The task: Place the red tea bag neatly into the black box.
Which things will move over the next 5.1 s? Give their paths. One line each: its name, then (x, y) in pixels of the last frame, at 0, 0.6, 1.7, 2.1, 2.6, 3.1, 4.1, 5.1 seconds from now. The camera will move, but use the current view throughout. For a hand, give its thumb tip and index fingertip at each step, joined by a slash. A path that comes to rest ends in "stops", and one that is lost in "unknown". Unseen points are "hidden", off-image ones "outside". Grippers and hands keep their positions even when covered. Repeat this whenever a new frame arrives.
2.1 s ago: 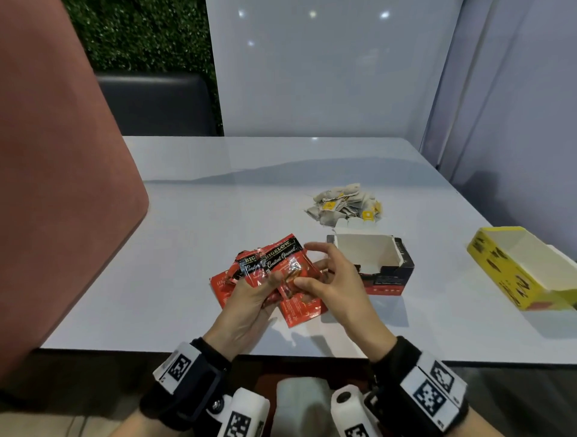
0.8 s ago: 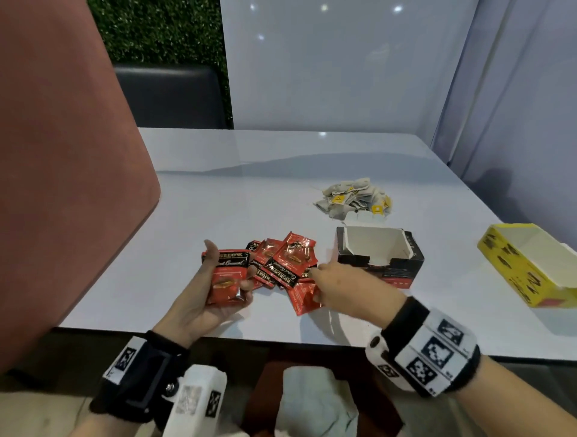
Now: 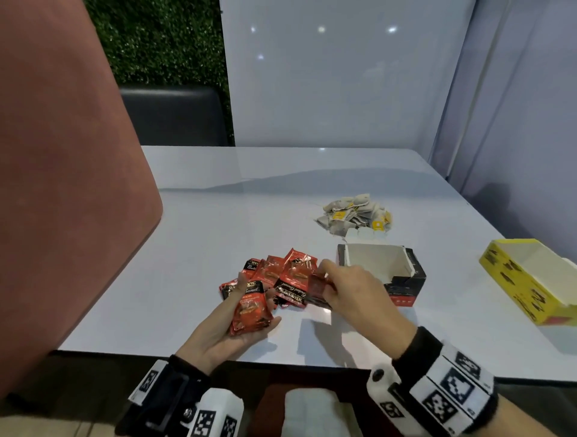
stack of red tea bags: (251, 309) (251, 286) (247, 305) (263, 328) (283, 294) (303, 297) (359, 268) (350, 260)
red tea bag packet: (318, 290) (259, 267) hidden hidden hidden hidden hidden hidden
red tea bag packet: (298, 268) (298, 268) (286, 265) (283, 287) hidden hidden hidden hidden
left hand: (249, 274)/(270, 285) (274, 268)/(275, 261) (219, 259)/(279, 289) (250, 259)/(317, 309) (308, 296)/(312, 287) (329, 316)/(341, 290) (349, 286)/(334, 215) (329, 283)/(323, 221)
right hand: (324, 279)/(316, 267) (281, 276)/(286, 261) (300, 259)/(292, 243) (302, 265)/(281, 266) (290, 322)/(265, 258) (302, 339)/(275, 275) (359, 275)/(343, 274) (375, 260)/(364, 263)

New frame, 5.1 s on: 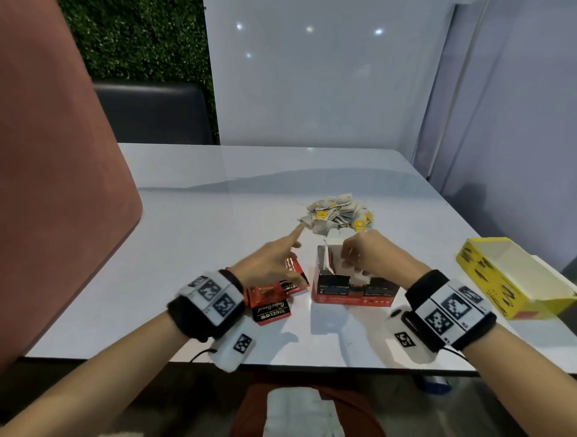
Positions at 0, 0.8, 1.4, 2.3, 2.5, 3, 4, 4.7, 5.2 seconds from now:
stack of red tea bags: hidden (240, 279) (216, 253) (184, 289) (175, 300) (180, 303) (197, 308) (168, 304) (191, 297)
red tea bag packet: hidden (265, 296) (268, 267) hidden hidden hidden hidden hidden hidden
red tea bag packet: hidden hidden hidden (251, 274) (243, 278) (210, 247) hidden hidden hidden
red tea bag packet: hidden hidden hidden hidden hidden (236, 288) (236, 288) (226, 280) (218, 267)
left hand: (309, 283)/(304, 221) (245, 294)/(229, 265) (220, 252)/(210, 244) (205, 286)/(216, 263) (200, 290)/(205, 262) (155, 258)/(200, 269) (200, 274)/(226, 277) (168, 269)/(187, 266) (191, 263)/(217, 261)
right hand: (354, 260)/(344, 263) (268, 298)/(283, 271) (271, 281)/(269, 257) (232, 245)/(229, 243) (232, 289)/(244, 255) (223, 243)/(222, 240) (199, 312)/(175, 263) (223, 298)/(234, 284) (205, 254)/(203, 233)

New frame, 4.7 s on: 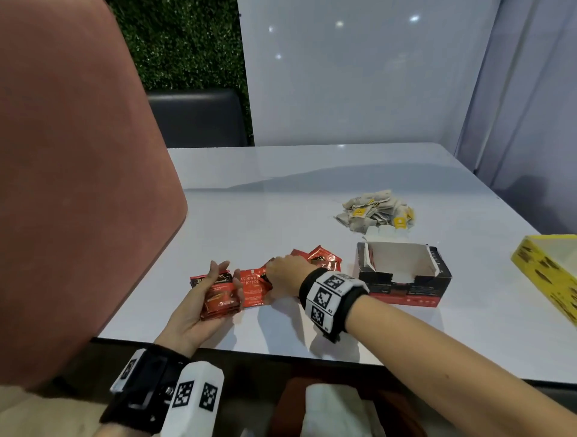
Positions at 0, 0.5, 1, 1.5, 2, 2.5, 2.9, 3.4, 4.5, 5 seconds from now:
stack of red tea bags: (217, 296) (238, 289) (253, 289) (261, 293) (327, 242) (395, 270) (379, 259) (375, 262) stops
stack of red tea bags: hidden hidden hidden hidden hidden (249, 285) (249, 285) (249, 285) (241, 265) (236, 283)
red tea bag packet: (268, 275) (262, 261) hidden hidden hidden hidden hidden hidden hidden hidden
red tea bag packet: hidden hidden hidden hidden hidden (273, 267) (273, 267) (273, 267) (275, 270) (260, 262)
left hand: (218, 262)/(232, 261) (239, 257)/(260, 256) (236, 240)/(271, 253) (260, 250)/(287, 260) (353, 270)/(311, 211) (372, 287)/(359, 219) (367, 287)/(344, 217) (367, 289)/(350, 217) (235, 267)/(237, 260) (221, 234)/(264, 257)
right hand: (265, 293)/(274, 279) (249, 250)/(246, 229) (237, 252)/(235, 238) (264, 316)/(247, 278) (332, 247)/(322, 236) (391, 268)/(377, 265) (396, 252)/(375, 247) (385, 278)/(376, 271) (274, 267)/(282, 254) (261, 242)/(249, 243)

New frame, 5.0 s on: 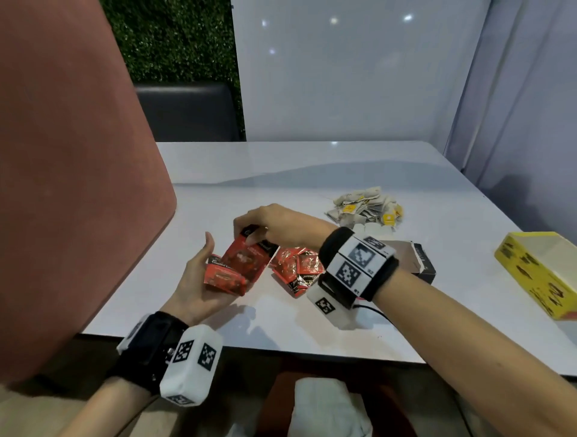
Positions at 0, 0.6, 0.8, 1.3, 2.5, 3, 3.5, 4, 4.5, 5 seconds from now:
stack of red tea bags: (225, 278) (225, 281) (230, 284) (246, 288) (236, 289) (248, 288) (253, 280) (261, 289) (299, 247) (398, 262)
red tea bag packet: (298, 273) (298, 276) (295, 273) (248, 251) hidden hidden hidden hidden hidden hidden
red tea bag packet: hidden hidden hidden hidden (292, 262) (254, 279) hidden hidden hidden hidden
left hand: (210, 228)/(253, 251) (231, 243)/(249, 250) (230, 241)/(250, 254) (225, 240)/(272, 265) (226, 243)/(251, 261) (241, 236)/(281, 262) (265, 253)/(288, 254) (281, 272)/(296, 267) (314, 275)/(318, 249) (363, 288)/(353, 225)
right hand: (250, 237)/(238, 237) (291, 265)/(298, 257) (301, 257)/(305, 245) (259, 249)/(243, 243) (290, 271)/(297, 250) (276, 271)/(240, 271) (289, 247)/(259, 213) (267, 310)/(237, 249) (300, 258)/(276, 233) (404, 254)/(379, 254)

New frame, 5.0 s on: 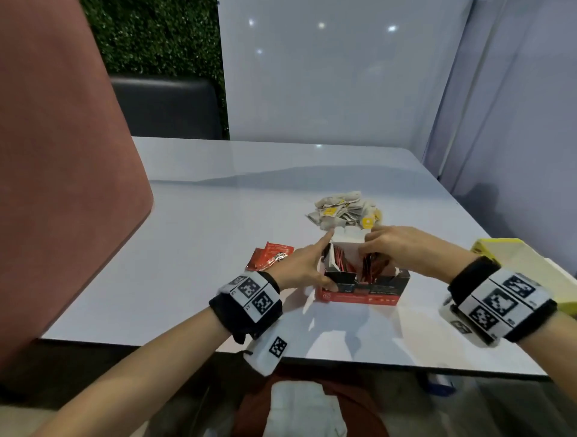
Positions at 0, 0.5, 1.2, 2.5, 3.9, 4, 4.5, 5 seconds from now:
stack of red tea bags: (374, 266) (358, 269) (351, 264) (356, 267) stops
stack of red tea bags: (277, 252) (277, 252) (277, 252) (277, 225) (208, 299) (209, 298) (218, 304) (245, 298)
red tea bag packet: hidden hidden (277, 266) (263, 270) hidden hidden hidden hidden
red tea bag packet: (257, 259) (257, 259) (257, 259) (257, 259) (261, 263) (257, 262) (249, 258) (250, 289)
left hand: (340, 291)/(332, 228) (338, 291)/(319, 225) (343, 292)/(321, 227) (273, 225)/(273, 215) (224, 298)/(242, 286) (224, 296)/(242, 281) (201, 251)/(251, 289) (227, 244)/(275, 275)
right hand: (381, 257)/(356, 258) (366, 272)/(346, 273) (368, 261)/(363, 266) (273, 266)/(275, 256) (267, 245)/(265, 243) (262, 255)/(263, 249) (261, 245)/(240, 245) (244, 268)/(230, 247)

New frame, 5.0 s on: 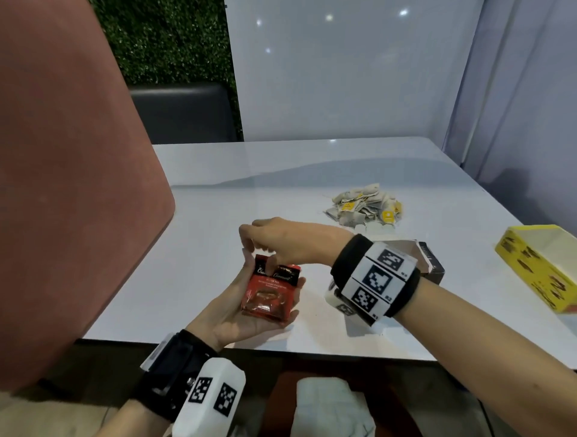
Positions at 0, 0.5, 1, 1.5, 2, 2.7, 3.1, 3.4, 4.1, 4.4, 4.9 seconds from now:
black and red tea box: (419, 259) (419, 259) (419, 259) (404, 274) (401, 279) (385, 273) (379, 274) (367, 270) (364, 272) stops
stack of red tea bags: (269, 296) (269, 296) (309, 261) (411, 259) (392, 271) (375, 267) (375, 267) hidden hidden hidden hidden
left hand: (248, 243)/(297, 272) (279, 278)/(297, 271) (320, 280)/(297, 220) (376, 287)/(354, 214) (362, 283)/(346, 212) (354, 285)/(339, 235) (347, 286)/(336, 252) (331, 282)/(322, 250) (332, 283)/(324, 249) (333, 285)/(330, 238) (343, 276)/(349, 239)
right hand: (266, 267)/(251, 247) (272, 324)/(245, 268) (313, 260)/(301, 245) (406, 252)/(386, 249) (396, 262)/(381, 269) (407, 221)/(396, 215) (400, 207)/(392, 222) (382, 233)/(370, 222) (365, 273)/(352, 259) (370, 286)/(360, 270) (376, 276)/(363, 259)

